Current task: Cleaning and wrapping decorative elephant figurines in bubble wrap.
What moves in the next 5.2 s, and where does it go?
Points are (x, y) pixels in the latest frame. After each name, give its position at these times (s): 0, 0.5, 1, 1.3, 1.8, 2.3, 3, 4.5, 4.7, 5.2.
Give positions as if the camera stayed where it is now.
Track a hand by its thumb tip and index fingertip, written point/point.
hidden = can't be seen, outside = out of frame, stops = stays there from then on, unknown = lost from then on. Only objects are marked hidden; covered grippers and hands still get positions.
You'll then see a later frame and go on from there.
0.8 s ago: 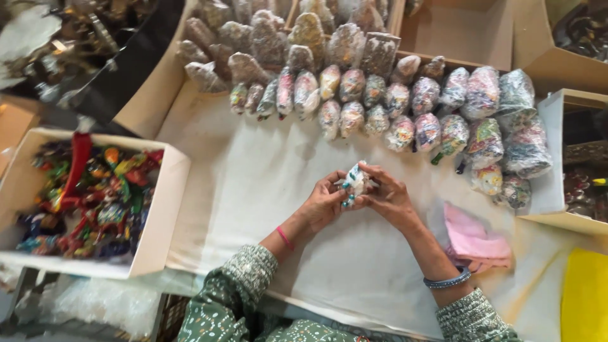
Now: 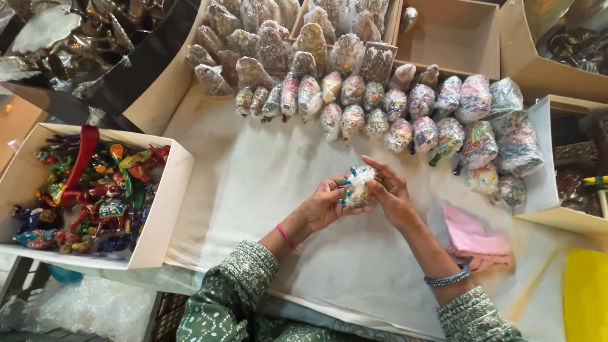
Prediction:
bubble-wrapped teal elephant figurine: (359, 187) (357, 188) (352, 189) (353, 187) (358, 188) (364, 185) (358, 183) (357, 177) (364, 179) (382, 188)
left hand: (346, 186)/(363, 178) (348, 187)/(361, 177) (348, 190)/(354, 184) (349, 189)/(355, 184) (351, 190)/(357, 182) (351, 187)/(359, 179) (349, 183)/(356, 176) (350, 179)/(351, 168) (358, 182)/(359, 168) (375, 198)/(371, 170)
right hand: (373, 180)/(367, 158) (366, 190)/(364, 161) (357, 193)/(360, 168) (360, 191)/(360, 167) (363, 185)/(363, 168) (369, 182)/(364, 166) (364, 192)/(364, 161) (577, 309)/(581, 296) outside (511, 269)/(516, 255)

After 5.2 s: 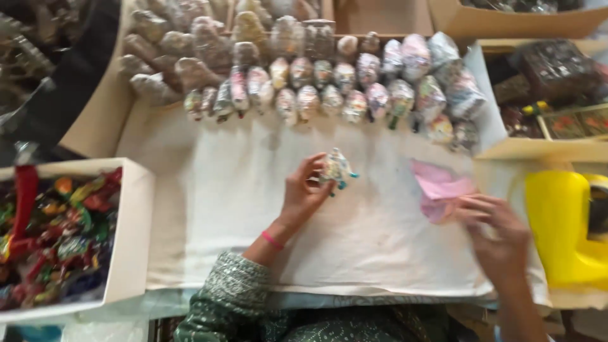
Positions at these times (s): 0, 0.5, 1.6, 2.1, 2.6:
right hand: (463, 214)/(464, 200) (333, 180)/(333, 142) (347, 165)/(347, 150) (339, 170)/(341, 152) (389, 173)/(391, 154)

